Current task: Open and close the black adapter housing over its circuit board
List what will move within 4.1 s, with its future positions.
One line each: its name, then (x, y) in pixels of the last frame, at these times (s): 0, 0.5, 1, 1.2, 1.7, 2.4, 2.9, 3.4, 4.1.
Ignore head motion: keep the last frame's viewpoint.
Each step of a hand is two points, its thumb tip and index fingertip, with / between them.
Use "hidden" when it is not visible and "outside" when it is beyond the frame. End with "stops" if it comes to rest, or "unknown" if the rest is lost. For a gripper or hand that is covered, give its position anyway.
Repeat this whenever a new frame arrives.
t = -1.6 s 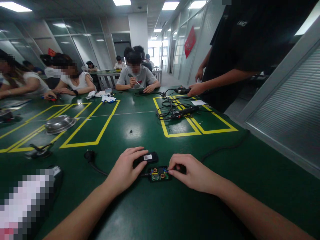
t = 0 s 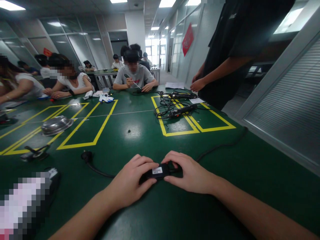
black adapter cover with white label: (158, 171) (158, 171) (154, 162) (148, 158) (149, 158) (149, 158) (148, 159) (157, 169) (159, 171)
left hand: (154, 179)/(160, 169) (154, 179)/(161, 170) (149, 167)/(150, 157) (142, 162)/(143, 161) (146, 177)/(145, 180) (144, 175)/(144, 181) (144, 164)/(151, 158) (152, 176)/(161, 171) (155, 180)/(162, 172)
right hand: (166, 179)/(162, 169) (166, 180)/(164, 171) (166, 180)/(162, 159) (168, 176)/(167, 171) (168, 175)/(168, 174) (170, 173)/(171, 176) (168, 171)/(166, 171) (165, 178)/(160, 164) (165, 178)/(164, 170)

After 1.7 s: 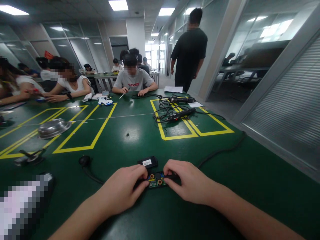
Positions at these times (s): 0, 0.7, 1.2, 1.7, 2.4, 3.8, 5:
black adapter cover with white label: (148, 163) (148, 163) (146, 163) (155, 174) (157, 176) (149, 165) (159, 177)
left hand: (145, 183)/(144, 186) (143, 181)/(142, 187) (142, 168)/(149, 163) (150, 181)/(159, 177) (154, 185)/(161, 178) (144, 182)/(145, 185) (157, 188)/(161, 177)
right hand: (167, 181)/(167, 180) (169, 178)/(170, 181) (167, 176)/(165, 176) (163, 184)/(159, 169) (164, 184)/(163, 175) (168, 176)/(172, 182) (165, 182)/(161, 177)

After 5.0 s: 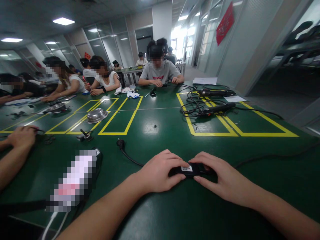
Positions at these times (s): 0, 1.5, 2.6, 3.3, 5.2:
black adapter cover with white label: (187, 169) (181, 157) (181, 157) (180, 155) (186, 169)
left hand: (185, 178)/(190, 170) (177, 174)/(175, 171) (176, 173)/(177, 172) (174, 162)/(181, 160) (182, 178)/(188, 166)
right hand: (194, 176)/(188, 169) (198, 173)/(199, 174) (198, 172)/(200, 176) (198, 172)/(201, 177) (276, 191)/(214, 151)

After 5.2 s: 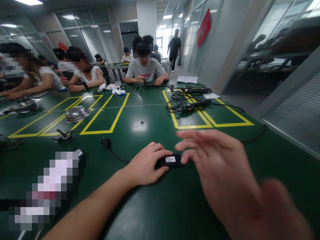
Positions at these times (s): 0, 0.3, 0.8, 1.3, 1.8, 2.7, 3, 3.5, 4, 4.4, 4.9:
black adapter cover with white label: (171, 160) (171, 160) (172, 160) (172, 160) (166, 150) (165, 150) (162, 146) (171, 160) (171, 160) (171, 160) (170, 158)
left hand: (167, 168)/(173, 157) (166, 168)/(172, 156) (167, 167)/(173, 156) (170, 169)/(174, 156) (161, 156)/(161, 152) (156, 161)/(157, 165) (157, 152)/(161, 147) (165, 168)/(171, 159) (167, 169)/(172, 159) (166, 167)/(171, 158) (164, 162)/(165, 156)
right hand: (231, 162)/(190, 138) (182, 133)/(177, 140) (178, 143)/(172, 148) (175, 148)/(169, 152) (180, 161)/(184, 161) (183, 161)/(184, 163) (183, 161)/(183, 164) (178, 169)/(176, 159) (179, 168)/(179, 162) (178, 168)/(178, 162) (180, 166)/(182, 160)

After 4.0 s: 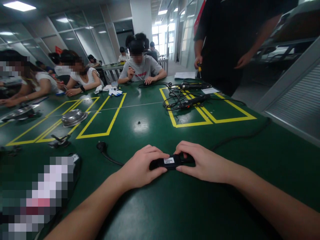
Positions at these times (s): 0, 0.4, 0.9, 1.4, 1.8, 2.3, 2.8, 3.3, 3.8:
black adapter cover with white label: (170, 161) (169, 161) (168, 158) (160, 147) (159, 149) (159, 149) (159, 149) (160, 148) (169, 161)
left hand: (165, 170)/(170, 160) (164, 169)/(169, 159) (162, 163)/(162, 157) (154, 152)/(156, 149) (156, 162)/(156, 162) (156, 161)/(155, 165) (158, 163)/(157, 167) (155, 153)/(160, 147) (165, 167)/(171, 159)
right hand: (178, 169)/(177, 162) (177, 169)/(177, 162) (179, 166)/(181, 160) (180, 166)/(182, 161) (179, 162)/(180, 162) (180, 160)/(181, 163) (180, 162)/(182, 164) (179, 161)/(171, 147) (176, 168)/(173, 161)

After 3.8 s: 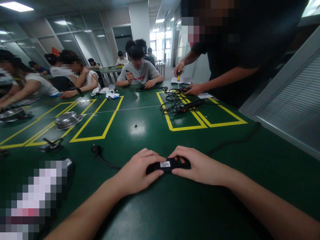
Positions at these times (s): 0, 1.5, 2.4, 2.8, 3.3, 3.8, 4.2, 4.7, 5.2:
black adapter cover with white label: (166, 165) (157, 154) (157, 153) (158, 152) (165, 166) (165, 165) (157, 152) stops
left hand: (161, 171)/(167, 163) (155, 170)/(154, 170) (153, 159)/(160, 153) (152, 156)/(157, 148) (160, 175)/(166, 165) (160, 172)/(164, 161) (152, 157)/(152, 155) (153, 171)/(153, 172) (152, 168)/(151, 173)
right hand: (172, 172)/(170, 165) (174, 168)/(176, 168) (176, 166)/(175, 167) (174, 168)/(166, 145) (173, 174)/(168, 166) (172, 174)/(166, 160) (175, 169)/(175, 163) (175, 168)/(175, 168) (176, 166)/(176, 169)

